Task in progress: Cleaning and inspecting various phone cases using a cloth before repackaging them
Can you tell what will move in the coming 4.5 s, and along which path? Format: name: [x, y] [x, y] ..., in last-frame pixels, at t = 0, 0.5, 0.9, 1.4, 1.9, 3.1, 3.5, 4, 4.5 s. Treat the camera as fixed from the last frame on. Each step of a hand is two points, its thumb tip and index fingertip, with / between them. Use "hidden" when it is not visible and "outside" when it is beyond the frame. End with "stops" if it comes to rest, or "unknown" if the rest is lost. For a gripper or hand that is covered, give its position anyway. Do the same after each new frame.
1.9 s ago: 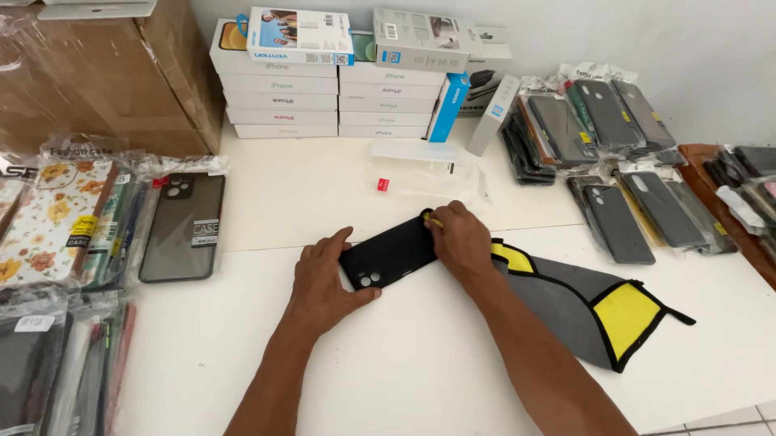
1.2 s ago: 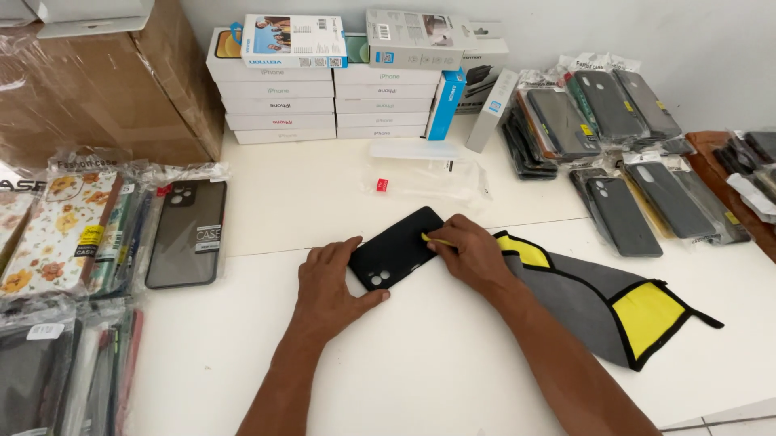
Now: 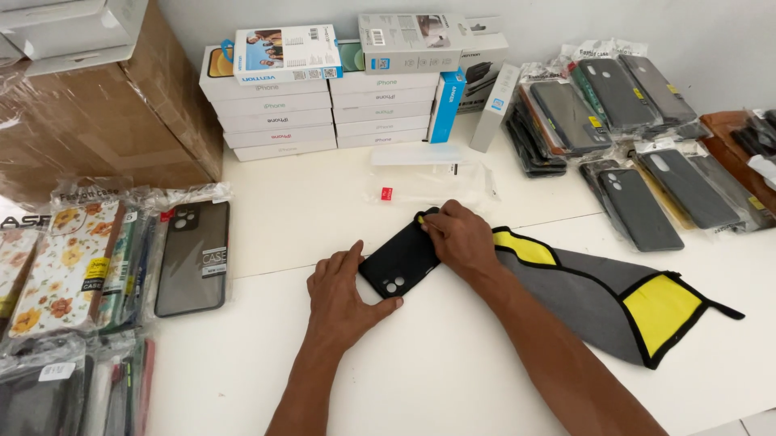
black phone case: [405, 253] [412, 248] [412, 251] [410, 252] [409, 248] [374, 247] [373, 250] [356, 249] [383, 265]
gray and yellow cloth: [600, 294] [571, 292] [579, 294] [614, 299] [589, 294] [602, 297] [601, 295] [587, 302] [585, 301]
left hand: [395, 303]/[361, 245] [397, 302]/[363, 243] [395, 303]/[363, 244] [397, 303]/[363, 247] [399, 298]/[366, 256] [354, 275]/[342, 252] [363, 268]/[351, 255] [377, 266]/[330, 246] [392, 280]/[328, 240]
right hand: [428, 225]/[426, 224] [394, 284]/[391, 282] [407, 260]/[407, 259] [451, 223]/[454, 224] [404, 282]/[402, 277] [427, 263]/[422, 260] [430, 253]/[424, 253] [397, 284]/[390, 283] [408, 268]/[398, 266]

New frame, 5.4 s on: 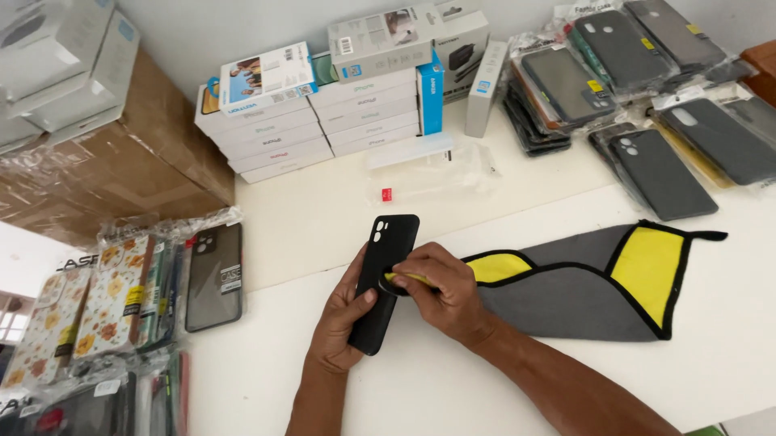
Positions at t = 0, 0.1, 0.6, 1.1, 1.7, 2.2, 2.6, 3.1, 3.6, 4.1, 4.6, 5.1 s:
black phone case: [384, 282] [384, 283] [391, 289] [383, 277] [380, 270] [390, 294] [391, 299] [384, 302] [357, 290] [358, 279] [354, 270] [358, 243]
gray and yellow cloth: [576, 285] [577, 283] [575, 282] [575, 285] [558, 290] [566, 288] [563, 289] [561, 287] [563, 290] [572, 286] stops
white foam insert: [410, 151] [410, 151] [410, 151] [410, 151] [410, 151] [410, 151] [410, 151] [410, 151] [410, 151] [410, 151] [410, 151] [379, 134]
left hand: [375, 293]/[371, 246] [376, 294]/[373, 246] [387, 297]/[390, 260] [357, 275]/[385, 267] [377, 274]/[374, 245] [396, 292]/[394, 251] [401, 293]/[399, 254] [394, 297]/[410, 275] [344, 263]/[383, 266] [345, 266]/[331, 249] [351, 271]/[320, 249] [350, 252]/[329, 226]
right hand: [399, 277]/[396, 267] [403, 270]/[401, 261] [435, 225]/[432, 223] [399, 263]/[396, 258] [373, 328]/[367, 321] [392, 286]/[388, 279] [432, 242]/[424, 241] [425, 249]/[417, 245] [382, 285]/[380, 284] [421, 239]/[423, 237] [435, 184]/[433, 174] [405, 170]/[399, 152]

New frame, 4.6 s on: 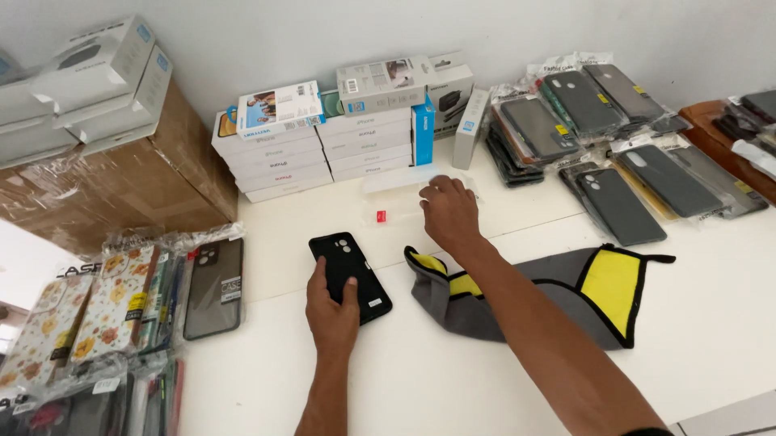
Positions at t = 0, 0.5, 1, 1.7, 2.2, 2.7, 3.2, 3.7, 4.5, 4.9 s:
black phone case: [350, 279] [353, 256] [357, 242] [357, 242] [359, 242] [361, 249] [334, 242] [328, 233] [344, 230] [338, 228]
white foam insert: [401, 178] [377, 160] [401, 193] [404, 191] [410, 186] [357, 199] [365, 223] [351, 225] [347, 231] [341, 229]
left hand: [348, 280]/[319, 259] [345, 265]/[326, 240] [411, 247]/[404, 226] [505, 362]/[489, 292] [361, 239]/[340, 235] [349, 245]/[332, 245] [319, 231]/[316, 232] [315, 227]/[317, 222] [338, 232]/[326, 215] [331, 230]/[320, 219]
right hand: [425, 206]/[423, 197] [398, 192]/[393, 176] [404, 194]/[410, 192] [416, 194]/[413, 193] [413, 196]/[424, 186] [373, 208]/[379, 197] [381, 240]/[392, 212] [368, 248]/[378, 220] [363, 253]/[369, 227] [363, 246]/[377, 219]

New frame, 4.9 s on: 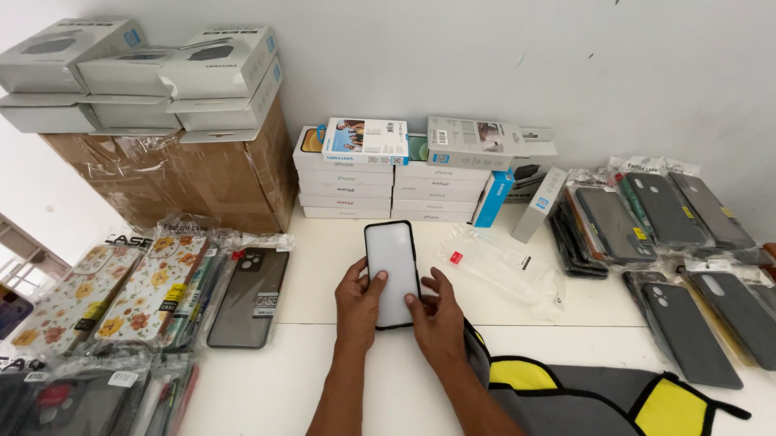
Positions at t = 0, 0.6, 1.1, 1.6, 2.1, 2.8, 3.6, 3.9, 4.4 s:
black phone case: [393, 274] [411, 262] stops
white foam insert: [393, 274] [411, 262] stops
left hand: [384, 272]/[373, 256] [398, 292]/[395, 267] [394, 299]/[391, 274] [393, 298]/[394, 283] [392, 296]/[395, 288] [395, 298]/[397, 284] stops
right hand: [411, 297]/[429, 272] [428, 288]/[432, 271] [426, 291]/[426, 271] [421, 294]/[421, 275] stops

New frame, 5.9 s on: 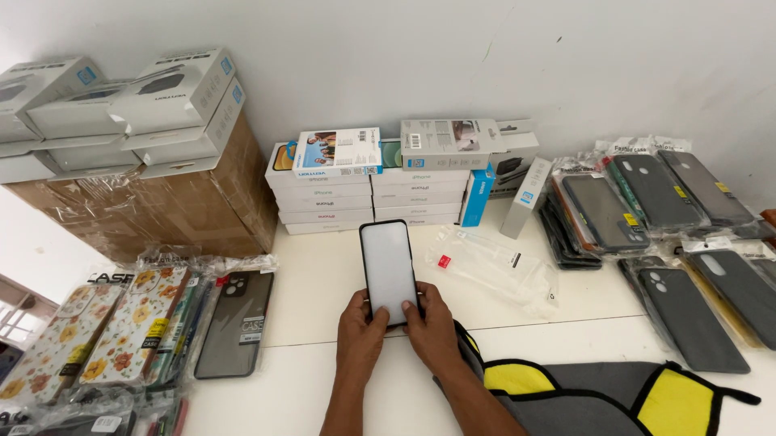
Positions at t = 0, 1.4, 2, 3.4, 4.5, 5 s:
black phone case: [389, 271] [387, 271] [494, 241] [447, 277] stops
white foam insert: [389, 271] [388, 271] [493, 242] [443, 278] stops
clear plastic sleeve with red sticker: [492, 269] [431, 275] [349, 286] [387, 267] [352, 264] [358, 260]
left hand: [383, 310]/[386, 291] [383, 302]/[382, 295] [402, 321]/[396, 293] [358, 299]/[339, 295] [345, 290]/[357, 281] [340, 291]/[379, 276]
right hand: [406, 303]/[408, 287] [438, 284]/[427, 282] [510, 266]/[515, 254] [442, 292]/[444, 284] [373, 349]/[366, 321] [370, 351]/[367, 307]

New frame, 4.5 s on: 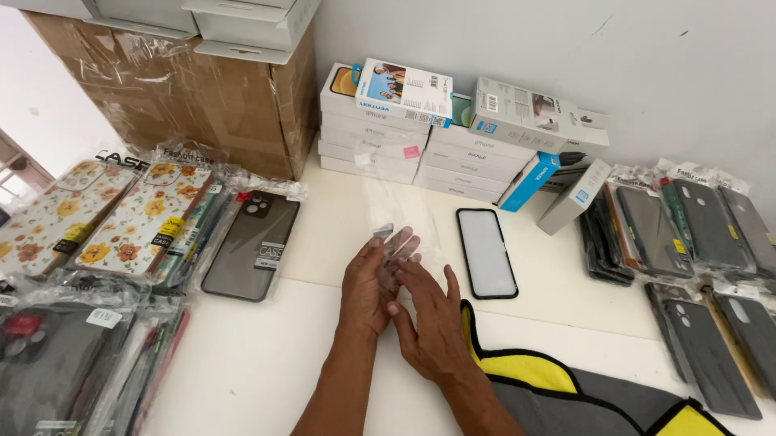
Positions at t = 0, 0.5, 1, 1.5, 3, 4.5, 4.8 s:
black phone case: [486, 253] [486, 253] [486, 253] [486, 253] [486, 252] [385, 279] [394, 266]
white foam insert: [486, 253] [486, 253] [486, 253] [486, 253] [485, 251] [383, 279] [391, 266]
clear plastic sleeve with red sticker: [394, 212] [400, 210] [397, 223] [373, 235] [358, 243] [323, 222] [328, 221]
left hand: [381, 238]/[390, 232] [374, 237]/[413, 233] [376, 237]/[416, 233] [355, 236]/[384, 224] [343, 226]/[368, 222] [297, 228]/[330, 220] [308, 226]/[337, 210]
right hand: [397, 304]/[394, 274] [391, 305]/[397, 261] [387, 309]/[393, 264] [383, 324]/[374, 296] [478, 281]/[512, 253] [404, 324]/[416, 268] [411, 315]/[423, 263]

